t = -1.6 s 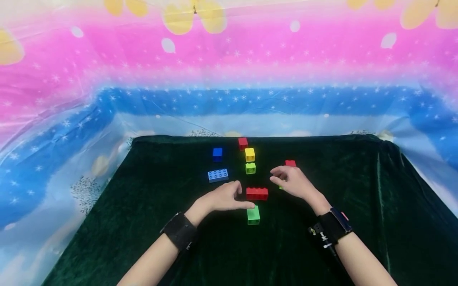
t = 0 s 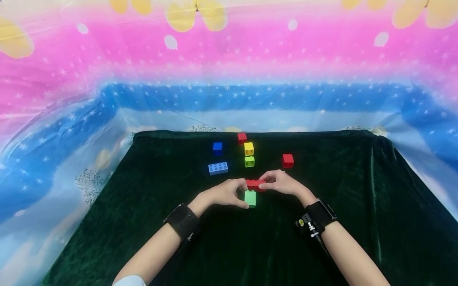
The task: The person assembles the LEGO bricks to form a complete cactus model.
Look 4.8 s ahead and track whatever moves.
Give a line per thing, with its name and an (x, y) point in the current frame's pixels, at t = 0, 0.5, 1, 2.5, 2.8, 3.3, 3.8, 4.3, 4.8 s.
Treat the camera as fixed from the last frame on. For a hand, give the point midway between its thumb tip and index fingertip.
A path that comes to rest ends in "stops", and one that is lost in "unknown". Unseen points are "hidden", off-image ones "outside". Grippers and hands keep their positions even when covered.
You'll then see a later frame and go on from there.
right hand: (253, 182) (256, 183) (257, 184) (250, 191) (249, 193) (249, 195) (249, 194) (247, 193) (252, 168)

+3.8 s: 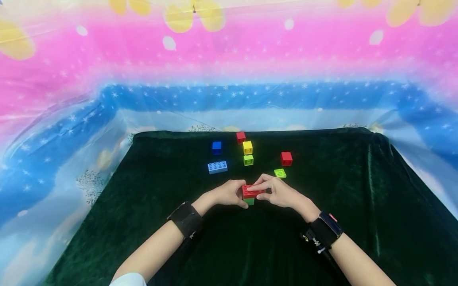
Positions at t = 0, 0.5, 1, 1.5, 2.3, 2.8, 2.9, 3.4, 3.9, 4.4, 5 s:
lime green square brick: (248, 160) (248, 160) (248, 160) (248, 160) (248, 161) (249, 161) (249, 161) (249, 168) (251, 180) (250, 185) (251, 187)
right hand: (248, 192) (247, 191) (251, 166) (253, 156) (244, 157) (245, 158) (245, 158) (244, 166) (245, 176) (244, 182) (244, 186)

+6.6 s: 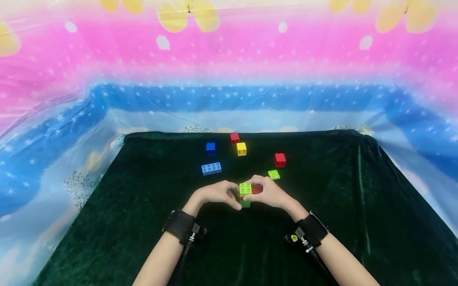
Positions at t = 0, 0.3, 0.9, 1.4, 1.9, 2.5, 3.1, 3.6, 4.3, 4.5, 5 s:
long light blue brick: (211, 168) (211, 168) (211, 168) (212, 168) (211, 168) (211, 168) (220, 160) (234, 167) (239, 181) stops
left hand: (238, 197) (224, 175) (207, 158) (206, 163) (204, 167) (204, 167) (211, 158) (226, 165) (229, 178) (230, 180) (230, 182)

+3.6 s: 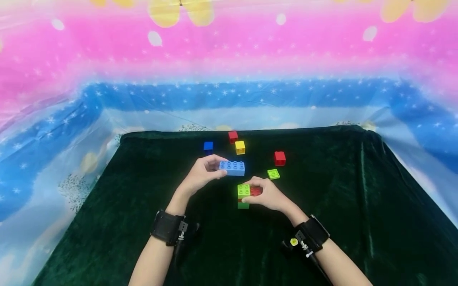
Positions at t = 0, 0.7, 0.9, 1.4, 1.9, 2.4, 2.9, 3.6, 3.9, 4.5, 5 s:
long light blue brick: (232, 168) (237, 182) stops
left hand: (223, 166) (227, 179) (227, 181) (228, 183) (229, 184) (232, 184) (238, 184) stops

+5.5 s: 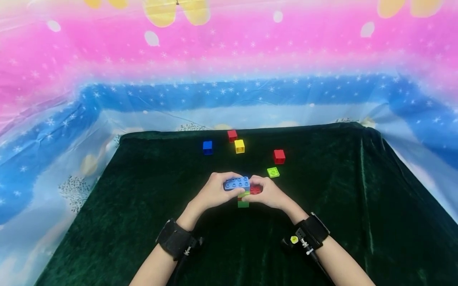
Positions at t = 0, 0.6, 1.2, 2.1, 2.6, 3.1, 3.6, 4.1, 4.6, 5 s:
left hand: (239, 182) (240, 183) (240, 184) (240, 186) (239, 186) (236, 182) (225, 170) (221, 164) (215, 159) (209, 151)

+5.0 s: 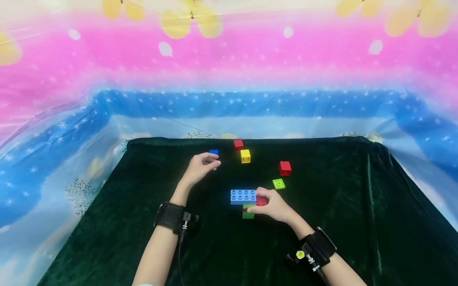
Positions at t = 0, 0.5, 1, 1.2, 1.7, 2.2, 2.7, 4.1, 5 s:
left hand: (216, 159) (212, 156) (209, 154) (206, 152) (206, 149) (209, 150) (210, 152) (212, 157) (214, 156)

